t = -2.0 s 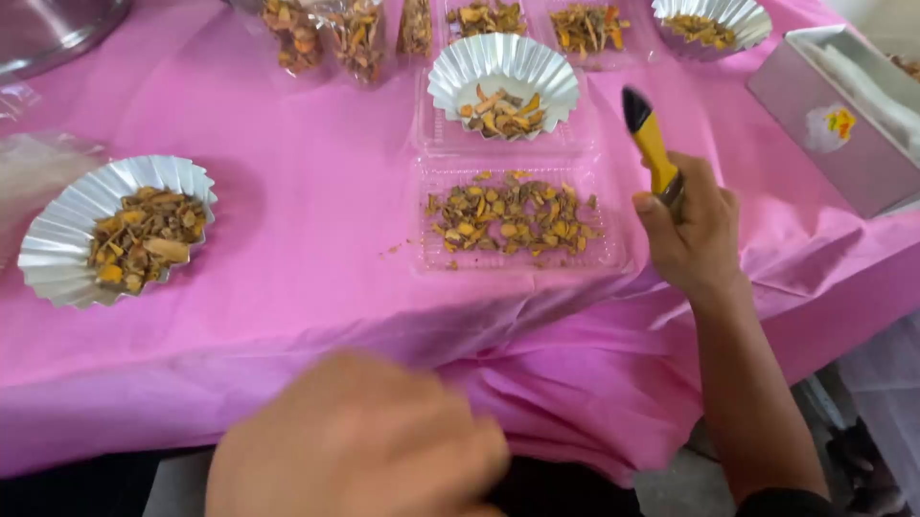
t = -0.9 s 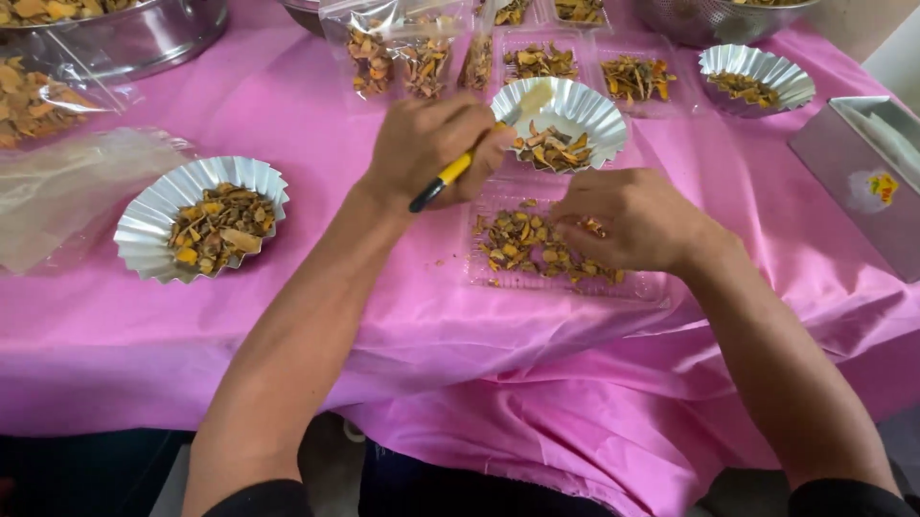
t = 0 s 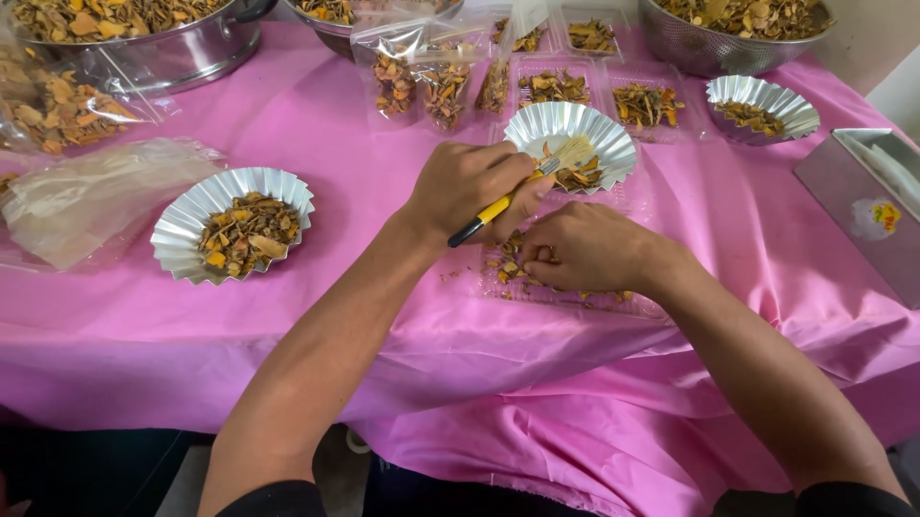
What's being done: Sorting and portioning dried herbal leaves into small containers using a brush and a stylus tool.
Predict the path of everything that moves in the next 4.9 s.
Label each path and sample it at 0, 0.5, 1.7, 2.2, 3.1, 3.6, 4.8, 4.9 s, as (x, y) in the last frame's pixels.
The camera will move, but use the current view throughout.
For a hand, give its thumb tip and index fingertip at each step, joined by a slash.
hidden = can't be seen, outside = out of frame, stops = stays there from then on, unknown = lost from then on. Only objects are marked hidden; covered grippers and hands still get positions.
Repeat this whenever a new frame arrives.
yellow-handled paintbrush: (506, 203) (500, 199) (487, 194) (491, 201) (504, 202) stops
small dried herb piece: hidden hidden (566, 232) (581, 203) (603, 184) (599, 188) stops
left hand: (546, 187)/(521, 184) (540, 177)/(519, 181) (532, 166)/(514, 178) (532, 175)/(516, 185) (546, 181)/(531, 206) (548, 180)/(527, 203) (547, 168)/(517, 200) (544, 182)/(519, 207)
right hand: (534, 272)/(540, 270) (545, 271)/(540, 261) (581, 238)/(568, 224) (599, 204)/(594, 183) (613, 184)/(625, 170) (612, 192)/(612, 172) (597, 199)/(599, 186) (595, 202)/(603, 185)

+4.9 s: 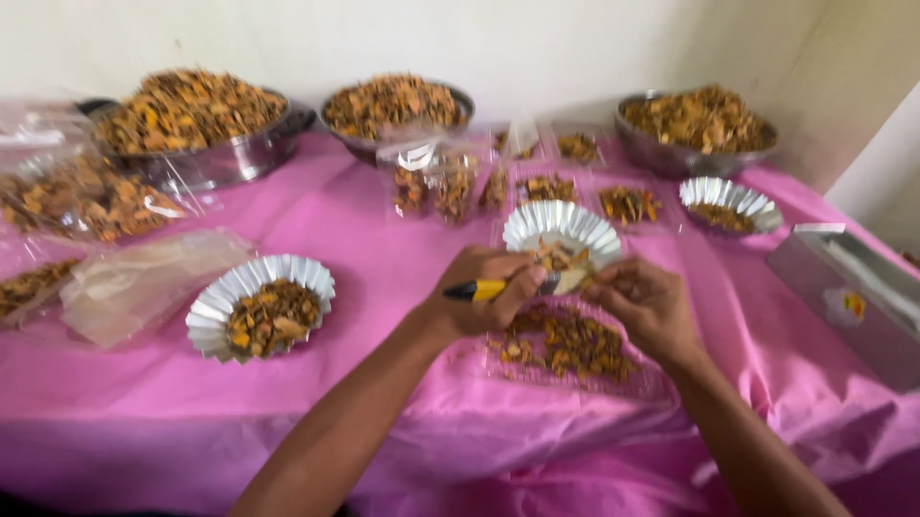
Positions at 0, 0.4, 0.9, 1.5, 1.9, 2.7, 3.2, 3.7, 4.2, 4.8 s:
yellow-handled paintbrush: (503, 289) (513, 291) (504, 288) (479, 276) (507, 270) (491, 287) (515, 304) (516, 297) (498, 274) (488, 275)
small dried herb piece: hidden hidden hidden hidden hidden (578, 291) (597, 276) (608, 277) (600, 282) (570, 269)
left hand: (538, 275)/(518, 295) (553, 278)/(526, 297) (542, 269)/(517, 295) (520, 250)/(498, 274) (546, 265)/(535, 250) (532, 264)/(535, 261) (554, 290)/(554, 297) (552, 283)/(558, 293) (530, 262)/(535, 279) (527, 251)/(529, 263)
right hand: (586, 290)/(592, 275) (603, 276)/(605, 264) (604, 272)/(608, 263) (589, 234)/(595, 220) (548, 317)/(540, 311) (587, 293)/(582, 293) (612, 276)/(608, 279) (610, 278)/(607, 280) (610, 285)/(605, 286) (585, 273)/(590, 285)

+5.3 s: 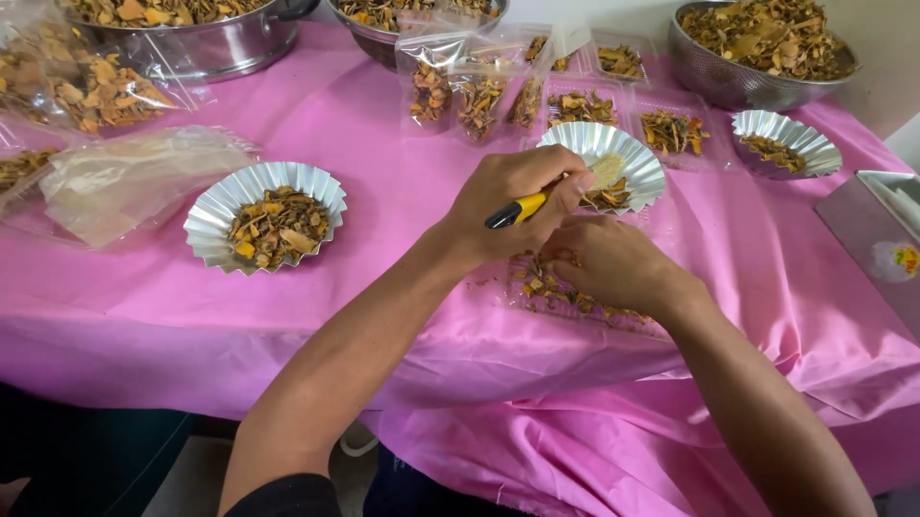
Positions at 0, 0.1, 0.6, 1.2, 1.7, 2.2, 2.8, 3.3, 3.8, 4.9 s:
yellow-handled paintbrush: (538, 203) (539, 203) (559, 227) (566, 238) (555, 222) (562, 226) (561, 214) (564, 219) (548, 200) (565, 215)
left hand: (584, 176)/(582, 188) (586, 176)/(583, 190) (607, 205)/(606, 213) (611, 225)/(613, 223) (602, 209)/(605, 209) (610, 214)/(582, 231) (615, 202)/(604, 213) (610, 208)/(594, 222) (595, 182)/(584, 191) (617, 206)/(597, 201)
right hand: (554, 260)/(547, 262) (559, 265)/(548, 264) (633, 223)/(630, 220) (660, 219)/(654, 205) (665, 221)/(663, 202) (662, 218)/(661, 200) (637, 221)/(660, 183) (648, 224)/(659, 195) (665, 164)/(679, 129) (614, 250)/(606, 239)

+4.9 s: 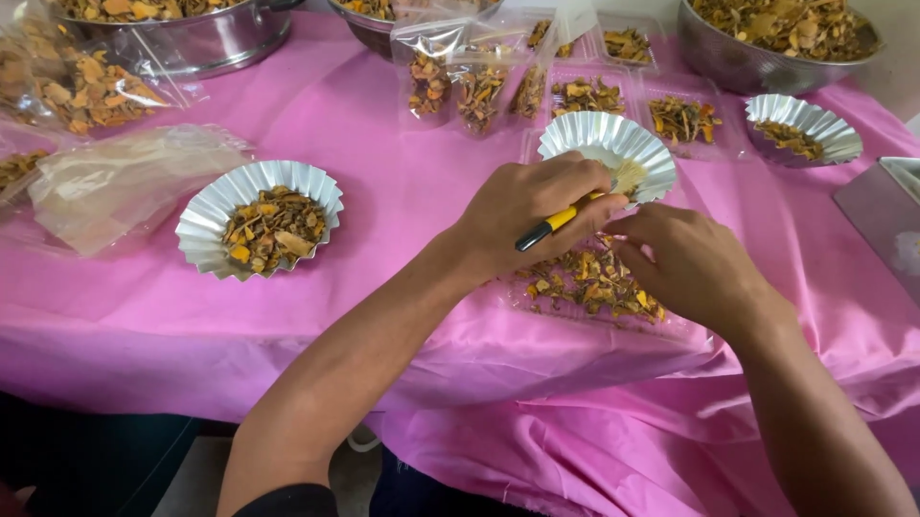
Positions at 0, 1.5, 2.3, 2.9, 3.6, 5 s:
yellow-handled paintbrush: (568, 215) (559, 223) (545, 195) (551, 202) (559, 227) (543, 205)
left hand: (624, 206)/(602, 200) (609, 208)/(596, 209) (600, 177)/(596, 184) (600, 185)/(580, 196) (607, 216)/(598, 221) (584, 179)/(566, 201)
right hand: (619, 248)/(611, 236) (624, 231)/(618, 216) (666, 194)/(665, 192) (636, 247)/(640, 259) (643, 239)/(634, 243) (643, 152)/(647, 141)

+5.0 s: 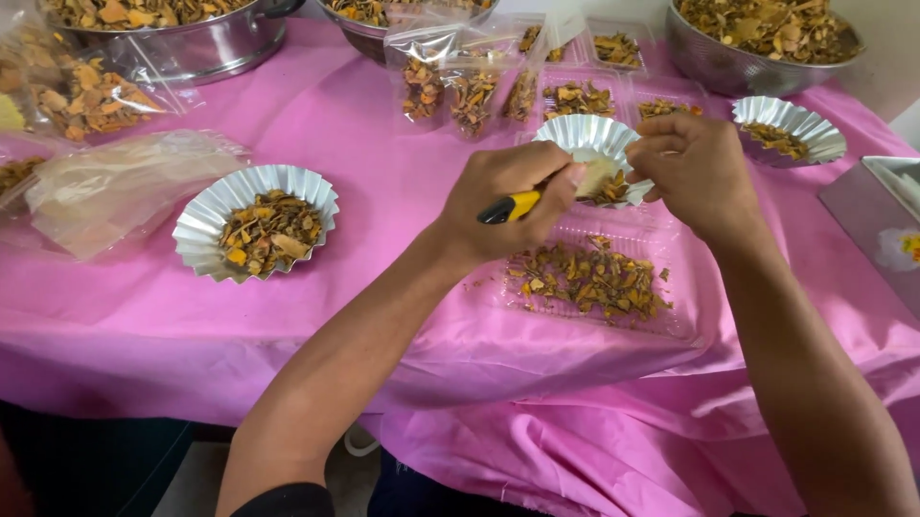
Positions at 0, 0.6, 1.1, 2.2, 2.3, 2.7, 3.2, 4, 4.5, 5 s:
yellow-handled paintbrush: (532, 201) (532, 206) (532, 208) (538, 209) (544, 219) (546, 217) (552, 215) (543, 207) (553, 238) (478, 264)
left hand: (571, 175)/(554, 197) (575, 179)/(561, 199) (574, 180)/(564, 197) (584, 188)/(576, 204) (593, 201)/(575, 220) (591, 198)/(561, 220) (592, 201)/(565, 218) (583, 183)/(566, 200) (595, 229)/(586, 201) (515, 240)/(504, 228)
right hand: (630, 150)/(634, 139) (573, 261)/(558, 256) (569, 255)/(572, 258) (632, 209)/(632, 201) (630, 212)/(630, 199) (631, 214)/(622, 199) (637, 196)/(630, 186) (598, 254)/(588, 251) (634, 295)/(623, 286) (557, 303)/(567, 297)

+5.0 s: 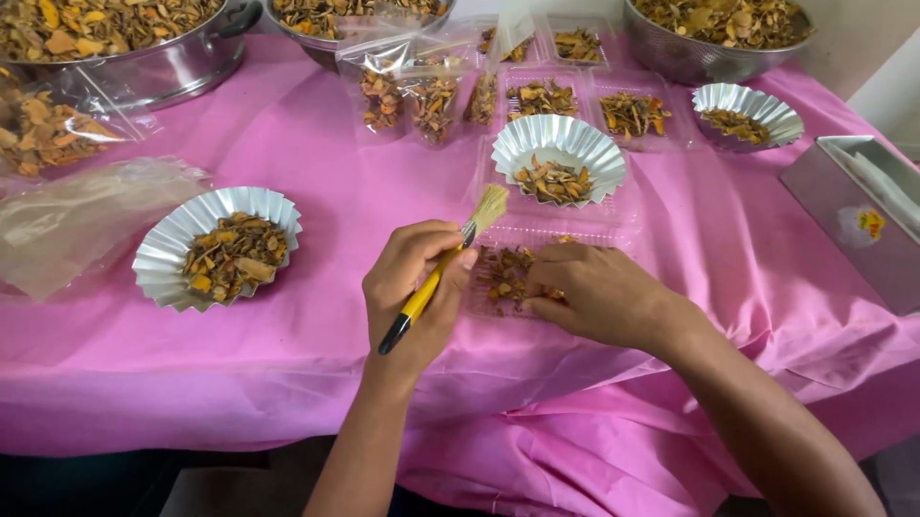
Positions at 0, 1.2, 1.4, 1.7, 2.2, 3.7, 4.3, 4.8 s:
yellow-handled paintbrush: (438, 276) (474, 307) (479, 308) (475, 307) (485, 309) (466, 309) (457, 299) (459, 304)
left hand: (473, 249)/(462, 238) (486, 304)/(490, 293) (494, 302)/(497, 296) (490, 302)/(494, 292) (495, 316)/(500, 297) (481, 308)/(478, 294) (465, 306)/(461, 285) (466, 308)/(462, 288)
right hand: (531, 306)/(540, 299) (584, 235)/(575, 240) (577, 240)/(572, 245) (588, 245)/(587, 227) (592, 263)/(585, 228) (595, 186)/(604, 135) (625, 263)/(585, 253) (615, 301)/(584, 264)

